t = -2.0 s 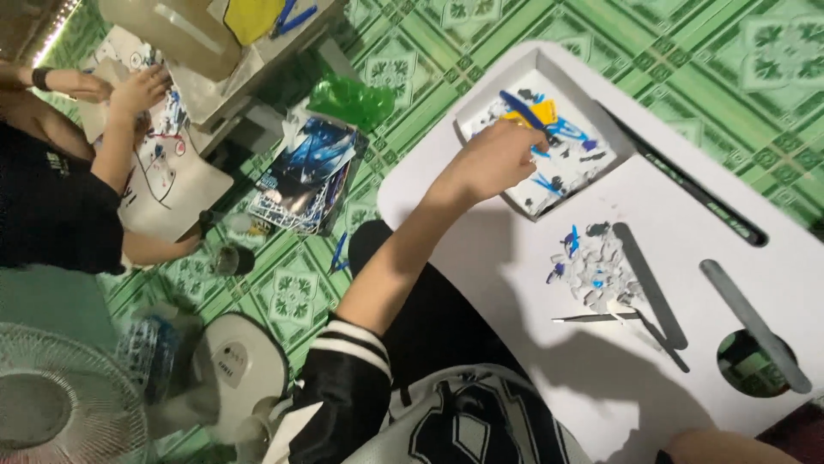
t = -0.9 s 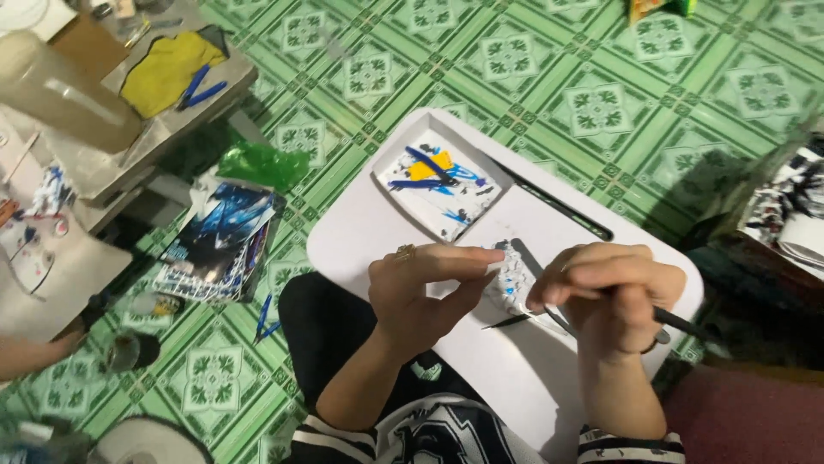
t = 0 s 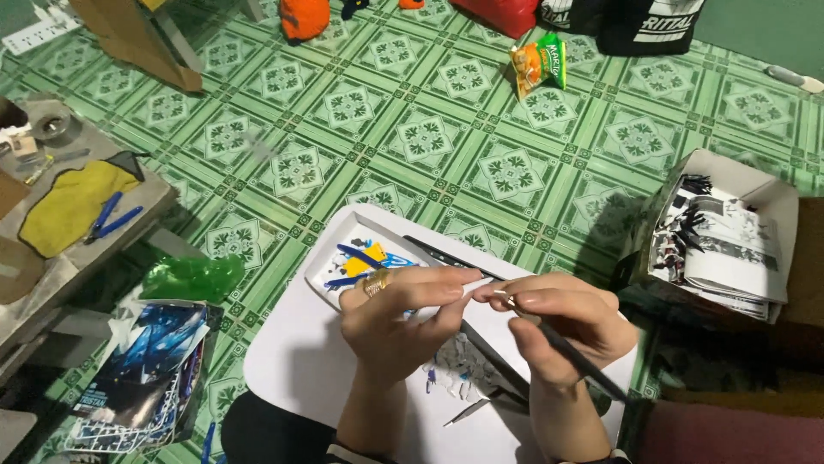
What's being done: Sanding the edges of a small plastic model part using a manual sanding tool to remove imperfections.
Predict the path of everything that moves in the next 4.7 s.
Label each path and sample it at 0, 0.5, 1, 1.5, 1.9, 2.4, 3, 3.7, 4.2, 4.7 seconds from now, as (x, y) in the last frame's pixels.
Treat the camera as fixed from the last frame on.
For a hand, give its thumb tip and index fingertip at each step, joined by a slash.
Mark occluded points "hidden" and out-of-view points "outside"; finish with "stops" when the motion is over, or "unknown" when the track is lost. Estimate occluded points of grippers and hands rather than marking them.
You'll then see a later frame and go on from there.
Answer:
black-handled hobby knife: (564, 348) (546, 359) (544, 357) (543, 357) (541, 359) (540, 357) (538, 359) (540, 354) (576, 341) (568, 339)
left hand: (467, 298)/(454, 300) (481, 301)/(470, 299) (481, 306)/(470, 303) (481, 307)/(467, 307) (480, 310)/(466, 312) (478, 312)/(466, 312) (477, 311)/(466, 308) (477, 305)/(467, 303) (473, 298)/(464, 295) (466, 294)/(461, 291)
right hand: (517, 323)/(527, 301) (501, 321)/(521, 303) (500, 322)/(520, 303) (503, 322)/(521, 302) (501, 323)/(519, 303) (502, 322)/(518, 300) (500, 319)/(515, 301) (494, 312)/(515, 295) (536, 309)/(529, 294) (542, 307)/(529, 294)

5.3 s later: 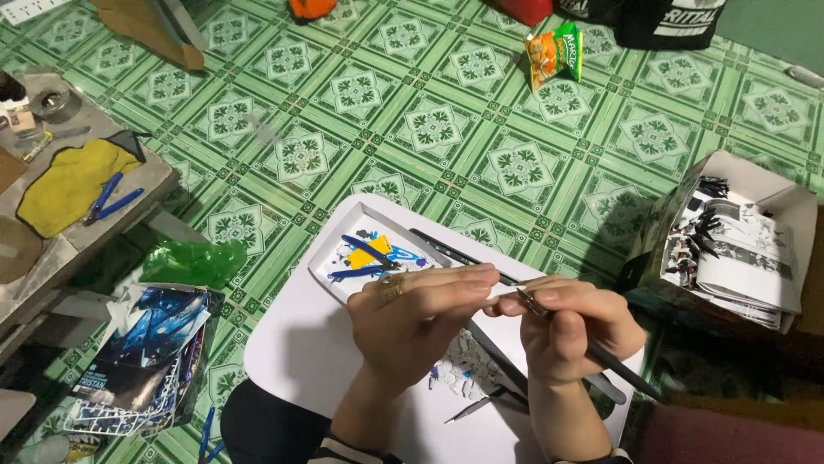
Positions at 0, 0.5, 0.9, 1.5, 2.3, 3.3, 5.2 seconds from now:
left hand: (488, 296)/(481, 290) (497, 301)/(489, 293) (498, 305)/(494, 288) (494, 303)/(487, 291) (491, 314)/(489, 300) (488, 317)/(490, 306) (484, 284)/(479, 275)
right hand: (567, 314)/(553, 297) (559, 320)/(546, 303) (569, 322)/(547, 300) (540, 322)/(539, 302) (538, 321)/(537, 302) (534, 334)/(533, 313) unknown

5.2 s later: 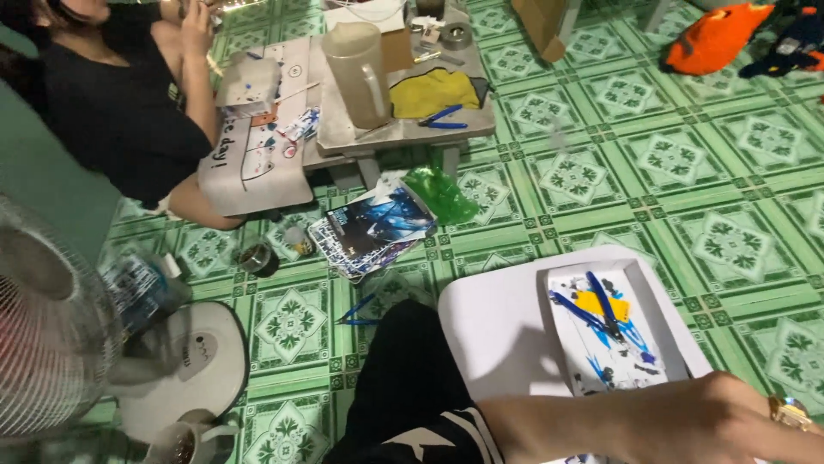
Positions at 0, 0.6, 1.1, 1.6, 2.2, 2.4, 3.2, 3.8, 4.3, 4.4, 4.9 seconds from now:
left hand: (799, 452)/outside (803, 423)/outside outside outside outside outside outside outside outside outside outside

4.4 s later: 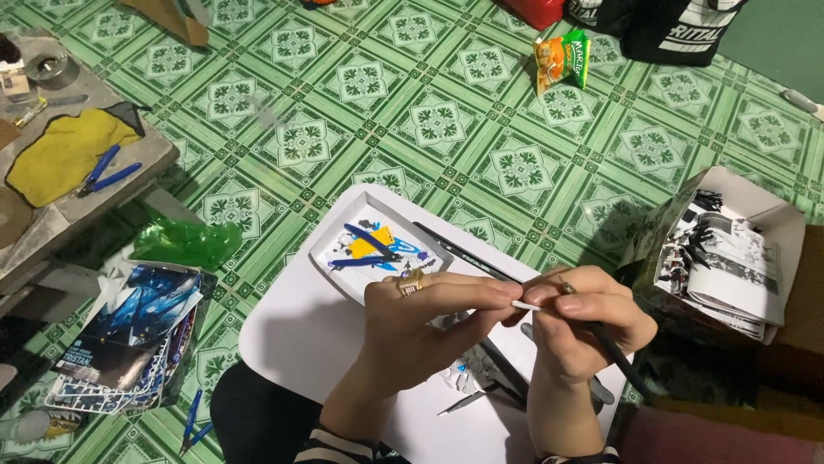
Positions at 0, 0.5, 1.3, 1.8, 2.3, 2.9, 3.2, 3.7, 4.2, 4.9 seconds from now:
small white plastic model part: (525, 307) (524, 307) (527, 304) (526, 299) (524, 295) (521, 292) (522, 298) (519, 292) stops
black-handled hobby knife: (605, 340) (624, 365) (601, 365) (588, 369) (582, 368) (577, 365) (577, 370) (569, 363) stops
right hand: (540, 318)/(567, 305) (636, 360)/(626, 301) (558, 346)/(559, 327) (543, 343)/(553, 319) (535, 333)/(548, 313) (528, 330)/(539, 312) (533, 339)/(544, 317) (527, 330)/(539, 313) stops

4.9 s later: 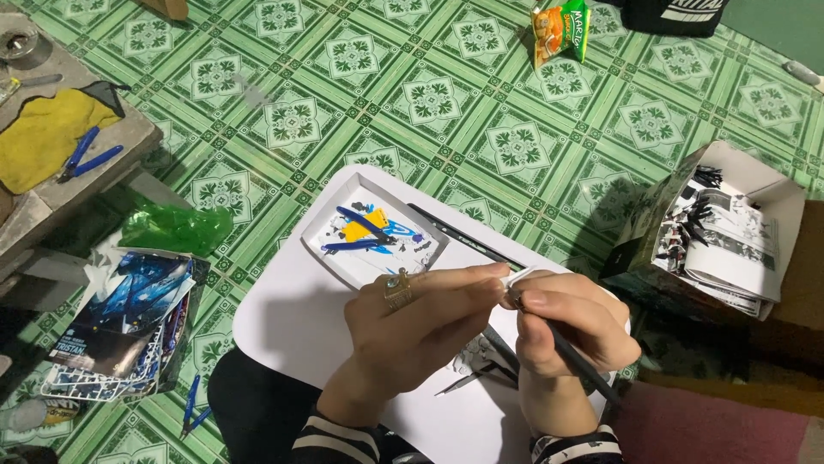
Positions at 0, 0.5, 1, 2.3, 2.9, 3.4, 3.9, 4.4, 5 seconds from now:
small white plastic model part: (518, 277) (519, 283) (526, 286) (514, 281) (523, 281) (516, 293) (514, 295) (516, 293) (523, 282)
black-handled hobby knife: (569, 351) (609, 354) (610, 329) (585, 353) (617, 349) (594, 340) (596, 338) (598, 334) (591, 338)
left hand: (493, 303)/(494, 295) (498, 302)/(498, 298) (504, 308)/(507, 299) (495, 305)/(498, 295) (503, 305)/(499, 297) (503, 299)/(498, 288) (503, 310)/(501, 291) (505, 316)/(498, 284) (496, 313)/(498, 289)
right hand: (525, 315)/(533, 297) (597, 341)/(581, 302) (545, 290)/(571, 277) (535, 329)/(538, 305) (588, 321)/(573, 293) (543, 306)/(559, 292) (543, 306)/(557, 293) (545, 300)/(559, 289) (546, 296)/(561, 288)

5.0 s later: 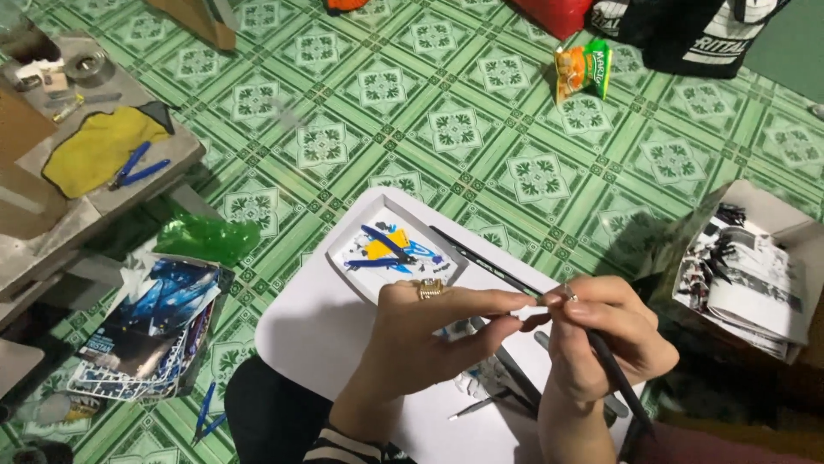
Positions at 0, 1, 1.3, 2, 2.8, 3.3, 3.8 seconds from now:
small white plastic model part: (539, 300) (529, 308) (534, 293) (542, 298) (538, 300) (541, 304) (542, 318)
black-handled hobby knife: (606, 358) (605, 359) (654, 384) (610, 371) (608, 368) (610, 365) (626, 370)
left hand: (513, 328)/(515, 304) (511, 317)/(519, 295) (515, 307)/(519, 287) (522, 313)/(523, 295) (511, 312)/(518, 296) (511, 314)/(521, 298) (517, 325)/(524, 307)
right hand: (562, 316)/(576, 308) (571, 323)/(582, 308) (620, 346)/(643, 322) (560, 344)/(565, 320) (550, 342)/(557, 316) (551, 341)/(556, 316) (578, 356)/(569, 331)

